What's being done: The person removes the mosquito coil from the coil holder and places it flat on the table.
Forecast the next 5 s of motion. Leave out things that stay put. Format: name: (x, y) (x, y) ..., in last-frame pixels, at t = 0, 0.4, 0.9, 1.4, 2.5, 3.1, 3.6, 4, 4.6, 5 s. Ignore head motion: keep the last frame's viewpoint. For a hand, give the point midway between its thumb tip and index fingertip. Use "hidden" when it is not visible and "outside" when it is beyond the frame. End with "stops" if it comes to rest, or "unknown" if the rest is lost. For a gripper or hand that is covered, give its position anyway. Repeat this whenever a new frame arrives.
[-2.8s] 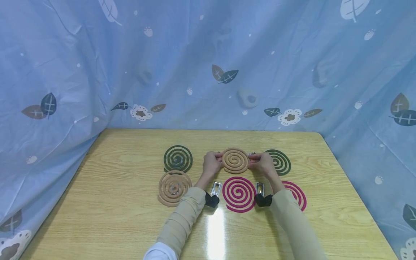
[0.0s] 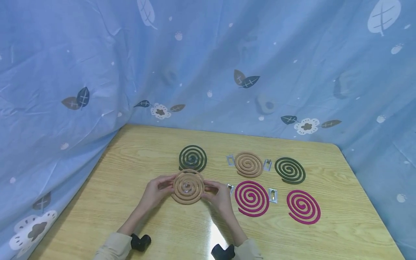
tan spiral mosquito coil: (188, 186) (189, 185) (195, 186) (205, 196) (208, 202) (208, 197) (208, 194) stops
left hand: (176, 184) (176, 183) (180, 188) (190, 195) (195, 202) (194, 198) (195, 194) stops
right hand: (202, 190) (204, 186) (210, 189) (222, 197) (225, 206) (223, 201) (223, 198) stops

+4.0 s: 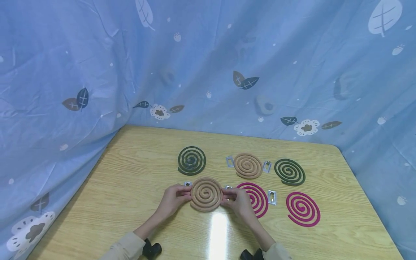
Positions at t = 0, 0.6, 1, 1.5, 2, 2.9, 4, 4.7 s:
left hand: (193, 194) (193, 194) (192, 194) (190, 193) (189, 183) (181, 162) (180, 160) (179, 160)
right hand: (222, 198) (220, 198) (220, 198) (220, 198) (215, 184) (209, 165) (206, 164) (206, 162)

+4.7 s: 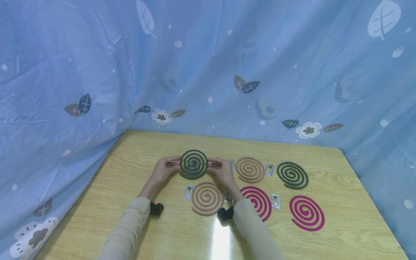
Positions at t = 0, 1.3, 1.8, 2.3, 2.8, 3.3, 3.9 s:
dark green spiral mosquito coil: (194, 164) (198, 164) (203, 166) (209, 166) stops
left hand: (181, 163) (186, 165) (191, 167) (197, 167) (200, 169) stops
right hand: (208, 166) (212, 167) (217, 168) (223, 169) stops

